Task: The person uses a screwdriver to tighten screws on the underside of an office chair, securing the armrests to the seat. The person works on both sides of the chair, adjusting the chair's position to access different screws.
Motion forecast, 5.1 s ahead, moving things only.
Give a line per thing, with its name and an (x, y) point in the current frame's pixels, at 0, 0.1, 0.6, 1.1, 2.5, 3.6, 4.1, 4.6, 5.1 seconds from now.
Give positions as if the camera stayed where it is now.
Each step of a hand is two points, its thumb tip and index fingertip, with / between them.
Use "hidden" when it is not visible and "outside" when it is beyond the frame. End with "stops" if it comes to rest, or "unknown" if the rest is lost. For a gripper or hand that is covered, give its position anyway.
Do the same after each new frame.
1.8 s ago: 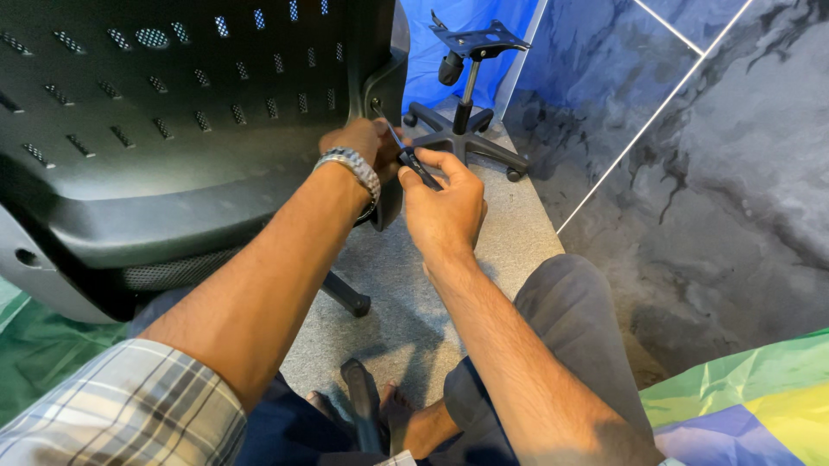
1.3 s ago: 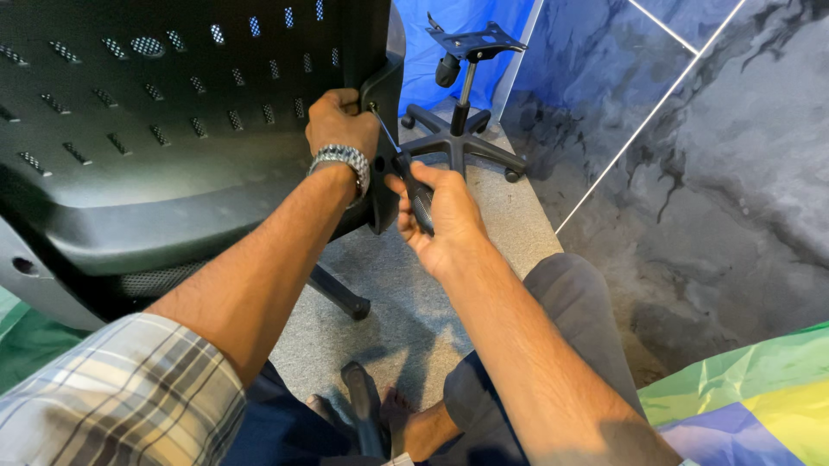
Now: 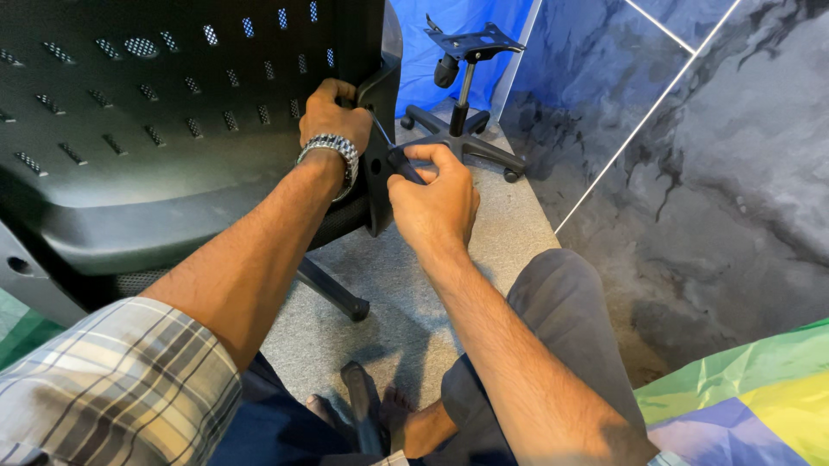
left hand: (363, 117)/(354, 97) (364, 111)/(356, 98) (369, 113)/(357, 94) (370, 110)/(359, 96) (371, 117)/(359, 95) (374, 118)/(362, 93) (381, 121)/(368, 98) (384, 122)/(368, 97) (385, 127)/(361, 94)
right hand: (397, 184)/(408, 157) (395, 179)/(408, 159) (405, 160)/(400, 166) (398, 168)/(396, 165) (408, 158)/(399, 168) (389, 174)/(404, 157) (401, 147)/(400, 155) (387, 166)/(402, 153) (402, 153)/(406, 164)

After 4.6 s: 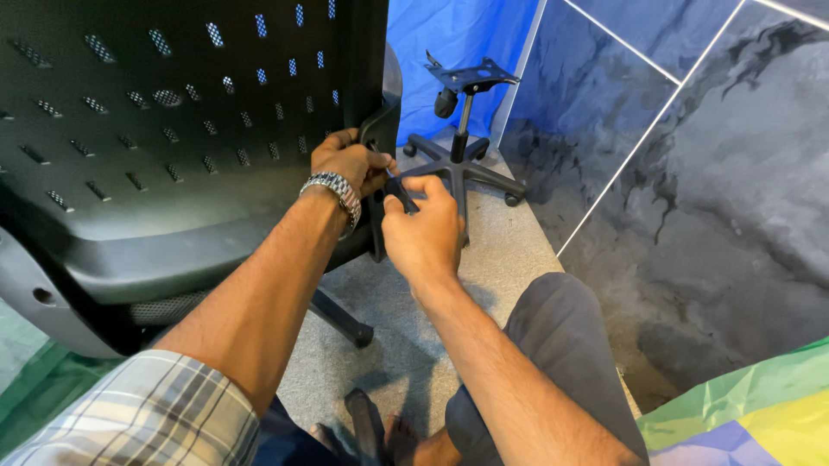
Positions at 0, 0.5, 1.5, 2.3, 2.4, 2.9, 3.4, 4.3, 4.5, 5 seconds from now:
right hand: (390, 199)/(404, 186) (404, 187)/(407, 197) (379, 199)/(409, 186) (389, 193)/(404, 189) (377, 210)/(404, 184) (394, 192)/(401, 182) (390, 200)/(405, 176) (395, 206)/(406, 181) (388, 204)/(401, 185) (396, 213)/(409, 183)

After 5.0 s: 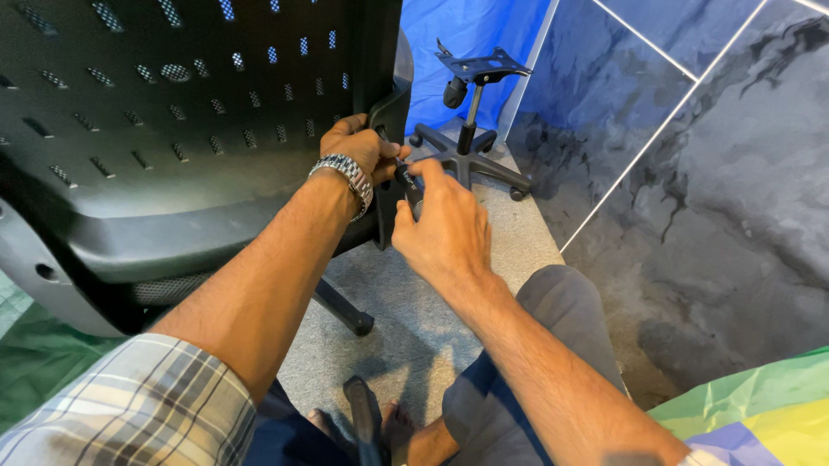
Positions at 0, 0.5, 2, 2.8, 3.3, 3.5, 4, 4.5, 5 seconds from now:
right hand: (401, 204)/(416, 173) (406, 185)/(413, 177) (404, 199)/(418, 178) (396, 194)/(421, 175) (412, 183)/(413, 178) (415, 175)/(415, 181) (400, 197)/(417, 176) (403, 185)/(414, 175) (404, 186)/(416, 174)

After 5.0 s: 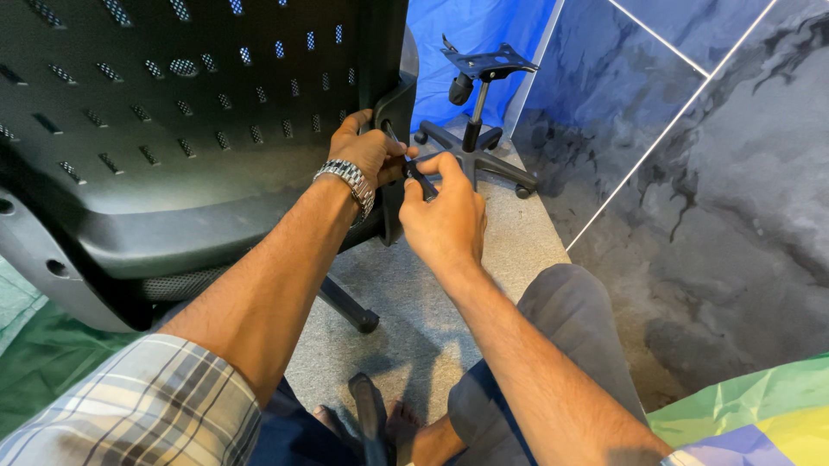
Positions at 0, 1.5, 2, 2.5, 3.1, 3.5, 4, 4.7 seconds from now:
right hand: (410, 184)/(423, 172) (398, 193)/(424, 171) (407, 175)/(417, 167) (400, 195)/(424, 166) (419, 166)/(416, 175) (399, 201)/(418, 171) (421, 171)/(419, 173) (405, 183)/(422, 174)

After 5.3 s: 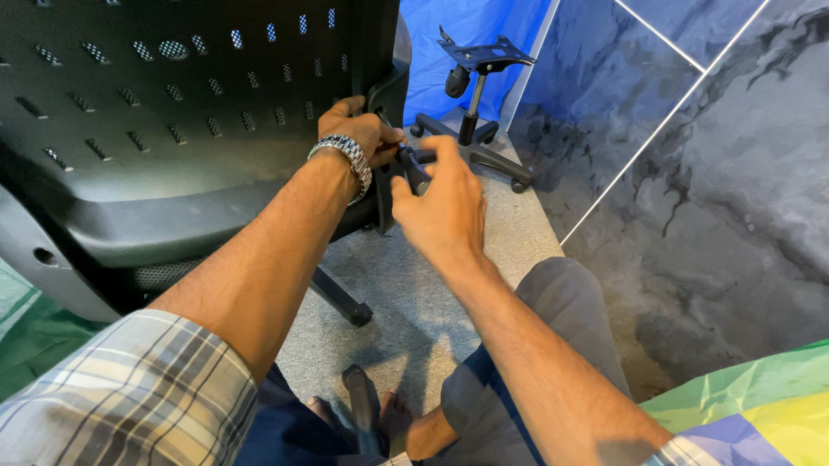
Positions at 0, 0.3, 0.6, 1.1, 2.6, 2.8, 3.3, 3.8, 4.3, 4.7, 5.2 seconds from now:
right hand: (397, 178)/(426, 143) (404, 172)/(419, 161) (421, 156)/(417, 163) (398, 179)/(414, 151) (408, 175)/(418, 168) (403, 175)/(415, 165) (415, 158)/(408, 171) (398, 181)/(413, 168) (403, 167)/(408, 164) (400, 165)/(413, 166) (398, 171)/(409, 167)

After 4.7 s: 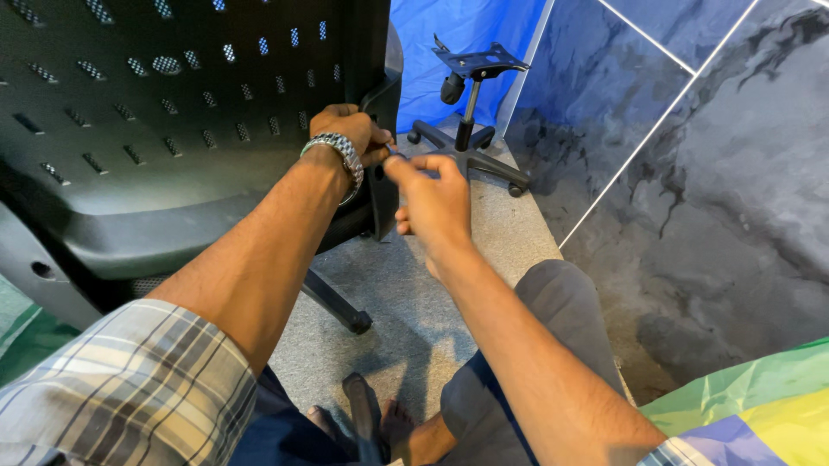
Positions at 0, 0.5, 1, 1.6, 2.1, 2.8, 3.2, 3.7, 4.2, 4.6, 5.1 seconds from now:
right hand: (395, 171)/(408, 171) (393, 177)/(405, 173) (382, 187)/(410, 165) (400, 171)/(402, 167) (394, 188)/(408, 164) (404, 167)/(402, 176) (393, 194)/(407, 167) (399, 175)/(402, 171) (394, 191)/(406, 164) (395, 179)/(404, 169) (388, 184)/(406, 157)

